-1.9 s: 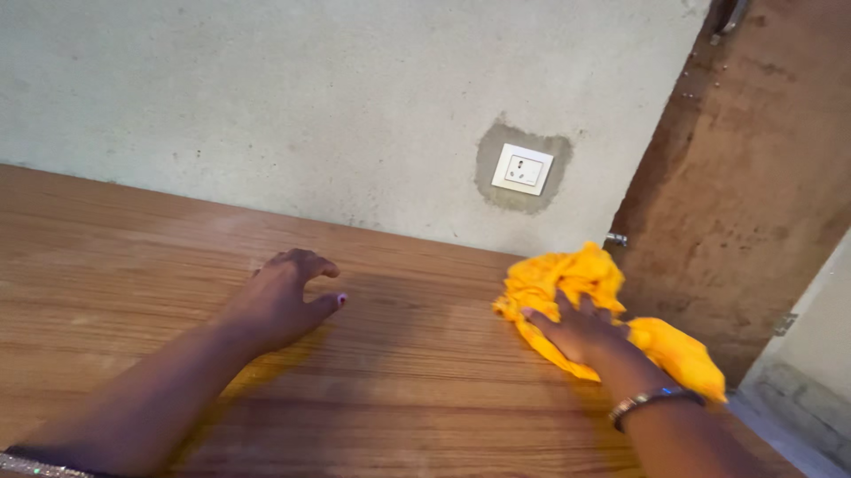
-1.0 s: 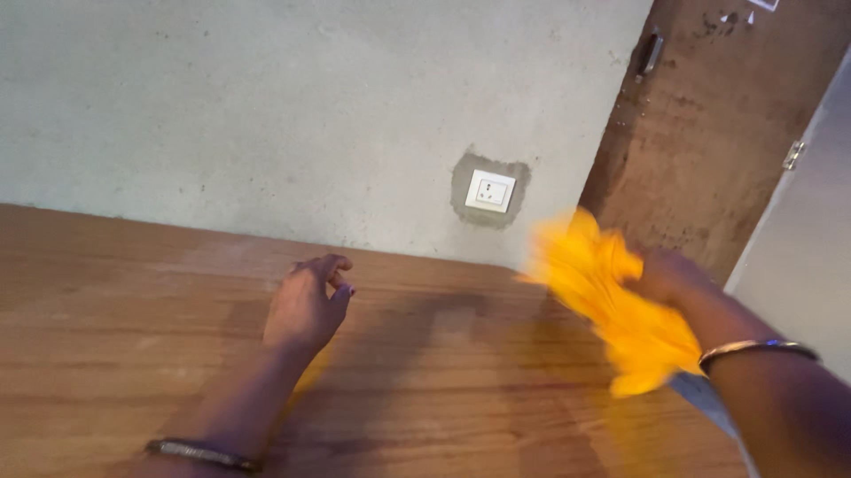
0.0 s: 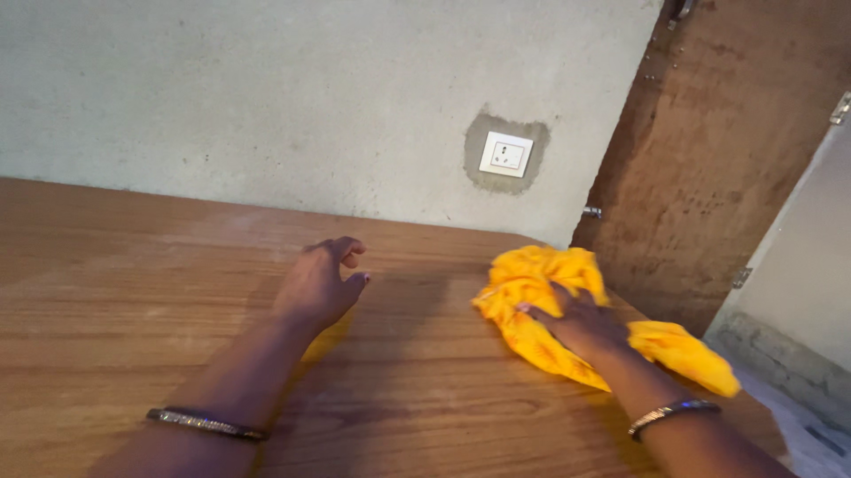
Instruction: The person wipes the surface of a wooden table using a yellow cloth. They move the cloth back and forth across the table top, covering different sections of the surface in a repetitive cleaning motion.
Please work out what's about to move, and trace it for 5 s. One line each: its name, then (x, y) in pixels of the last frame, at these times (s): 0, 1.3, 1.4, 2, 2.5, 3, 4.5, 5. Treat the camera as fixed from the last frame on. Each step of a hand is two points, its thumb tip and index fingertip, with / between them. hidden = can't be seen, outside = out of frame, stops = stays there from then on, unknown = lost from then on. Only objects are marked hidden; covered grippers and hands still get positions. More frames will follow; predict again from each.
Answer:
yellow cloth: (558, 308) (545, 269) (561, 269) (483, 274) (348, 258) (322, 310) (445, 329) (360, 387)
left hand: (366, 277)/(358, 247) (340, 287)/(317, 269) (336, 283)/(315, 270) (307, 300)/(282, 269) (193, 307)/(174, 283) (256, 310)/(237, 298) (310, 322)/(289, 314) (394, 365)/(326, 252)
right hand: (518, 309)/(549, 277) (523, 267)/(543, 249) (537, 267)/(559, 250) (453, 281)/(476, 257) (311, 266)/(342, 235) (275, 337)/(312, 278) (415, 337)/(433, 289) (404, 270)/(396, 268)

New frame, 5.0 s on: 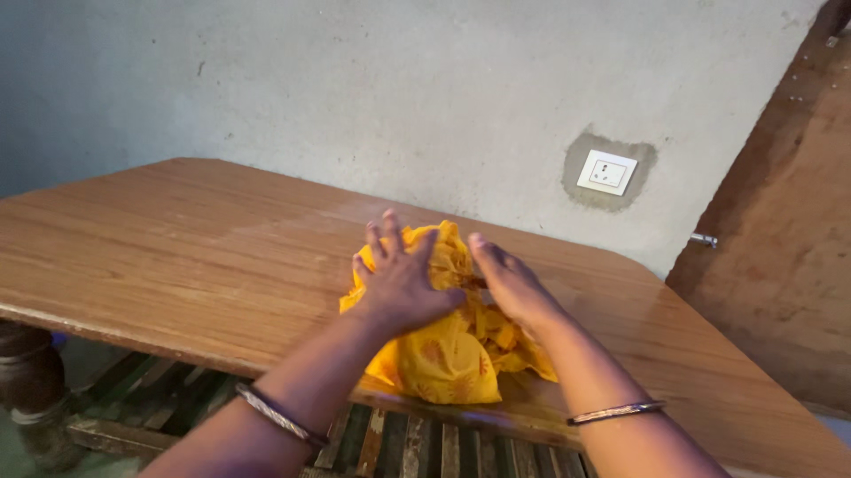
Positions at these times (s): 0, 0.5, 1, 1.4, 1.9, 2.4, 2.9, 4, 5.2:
yellow cloth: (441, 312) (407, 296) (228, 254) (24, 227) (109, 181) (428, 232) (428, 251) (144, 195) (450, 231)
left hand: (463, 298)/(429, 224) (479, 347)/(460, 315) (290, 294)/(274, 264) (113, 263)/(88, 232) (112, 140)/(106, 145) (313, 251)/(294, 199) (106, 242)/(77, 201) (42, 223)/(3, 187) (16, 215)/(5, 205)
right hand: (477, 239)/(476, 243) (518, 286)/(520, 290) (434, 278)/(451, 265) (347, 260)/(364, 246) (247, 184)/(288, 169) (411, 241)/(428, 193) (386, 267)/(419, 237) (125, 223)/(148, 187) (421, 240)/(449, 218)

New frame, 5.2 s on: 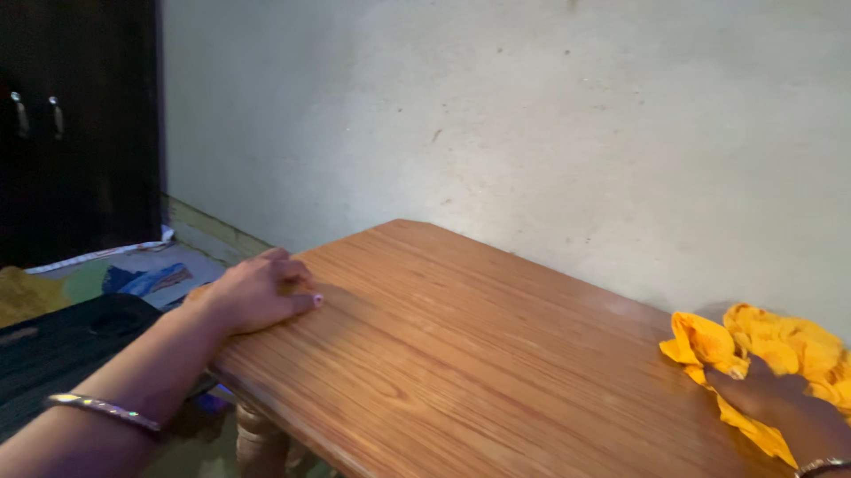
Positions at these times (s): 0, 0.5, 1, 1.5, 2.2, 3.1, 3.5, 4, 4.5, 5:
yellow cloth: (758, 365) (492, 277) (396, 286) (645, 357) outside outside outside (710, 415) (795, 403) outside
left hand: (317, 301)/(309, 286) (324, 299)/(308, 262) (338, 307)/(327, 282) (407, 323)/(364, 283) (592, 389)/(547, 335) (580, 380)/(563, 366) (577, 380)/(552, 365) (605, 408)/(585, 388) (562, 367)/(541, 345) (513, 342)/(497, 331)
right hand: (704, 368)/(750, 342) (457, 296)/(481, 264) (367, 327)/(388, 271) (622, 391)/(639, 343) outside outside outside (688, 470)/(689, 393) (749, 427)/(781, 391) (776, 408)/(826, 387)

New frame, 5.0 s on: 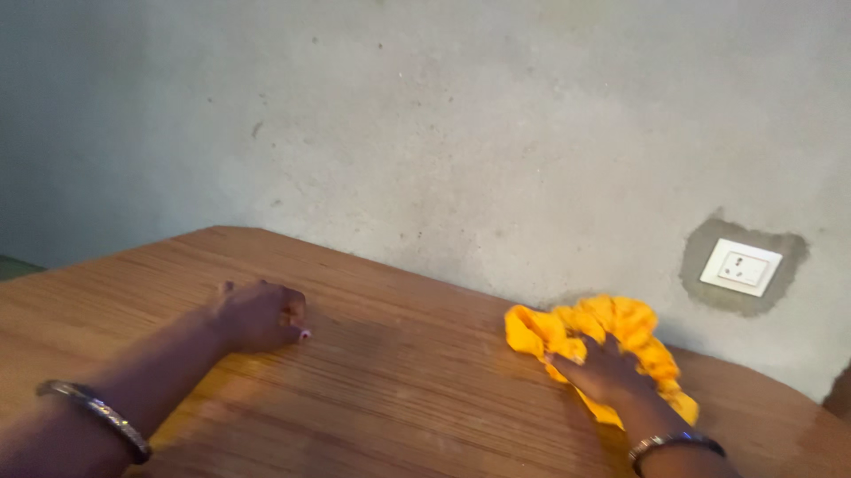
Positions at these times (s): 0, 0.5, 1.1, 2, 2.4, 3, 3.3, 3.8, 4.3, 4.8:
yellow cloth: (605, 348) (475, 293) (328, 249) (384, 272) (489, 302) (647, 350) (745, 376) outside outside outside
left hand: (308, 339)/(294, 330) (307, 313)/(301, 307) (295, 246)/(276, 242) (343, 307)/(328, 276) (333, 320)/(322, 294) (543, 369)/(505, 341) (571, 382)/(536, 359) (576, 380)/(537, 362) (640, 447)/(591, 412) (673, 453)/(617, 454)
right hand: (548, 362)/(586, 337) (426, 305)/(463, 280) (288, 286)/(302, 258) (361, 297)/(384, 266) (465, 334)/(490, 298) (616, 377)/(643, 342) (695, 389)/(734, 364) (835, 466)/outside outside outside

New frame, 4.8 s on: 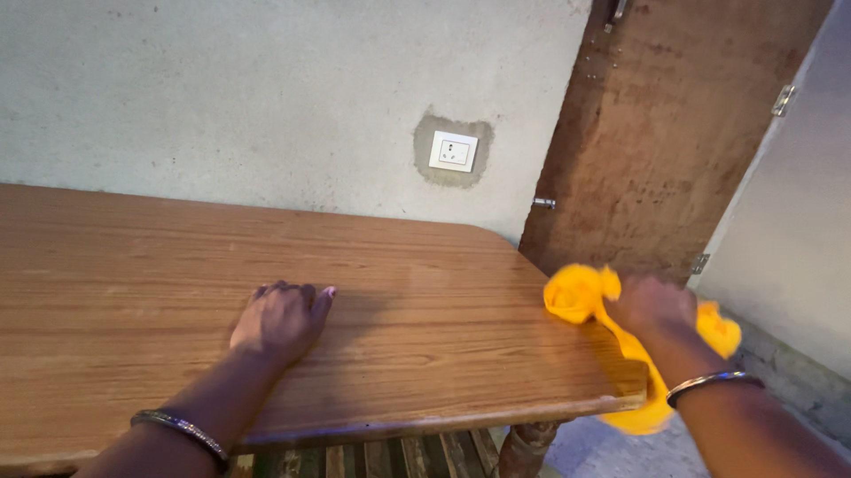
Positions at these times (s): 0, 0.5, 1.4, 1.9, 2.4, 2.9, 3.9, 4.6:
yellow cloth: (632, 332) (408, 291) (577, 305) (518, 269) (413, 308) (357, 319) (312, 328) outside
left hand: (331, 291)/(312, 306) (327, 300)/(315, 295) (324, 291)/(311, 304) (319, 283)/(307, 299) (328, 281)/(318, 267) (340, 336)/(341, 281) (356, 372)/(347, 316) outside
right hand: (606, 300)/(620, 275) (369, 308)/(397, 266) (549, 334)/(575, 303) (517, 270)/(530, 229) (407, 307)/(433, 273) (376, 286)/(390, 265) (394, 276)/(393, 279) (198, 321)/(213, 300)

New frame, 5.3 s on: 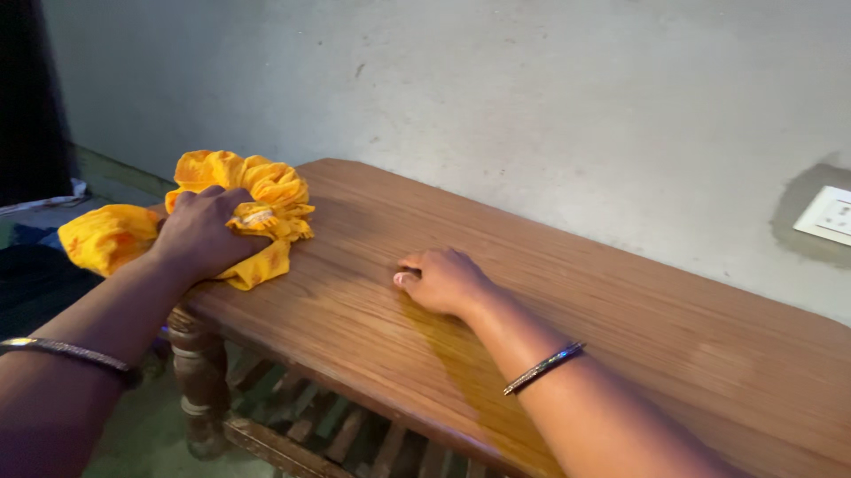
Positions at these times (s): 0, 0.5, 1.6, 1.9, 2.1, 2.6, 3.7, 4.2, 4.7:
yellow cloth: (219, 216) (252, 208) (391, 249) (424, 216) (417, 216) (405, 215) (399, 242) (302, 219) (341, 197)
left hand: (265, 246)/(250, 197) (298, 235)/(285, 194) (416, 280)/(376, 179) (409, 230)/(381, 168) (411, 229)/(367, 154) (394, 223)/(349, 168) (306, 227)/(281, 189) (255, 238)/(242, 212) (241, 218)/(229, 208)
right hand: (398, 279)/(402, 264) (394, 257)/(394, 251) (400, 251)/(413, 212) (450, 193)/(460, 163) (456, 190)/(437, 175) (454, 160)/(466, 139) (369, 267)/(402, 227) (275, 240)/(308, 215) (320, 217)/(325, 204)

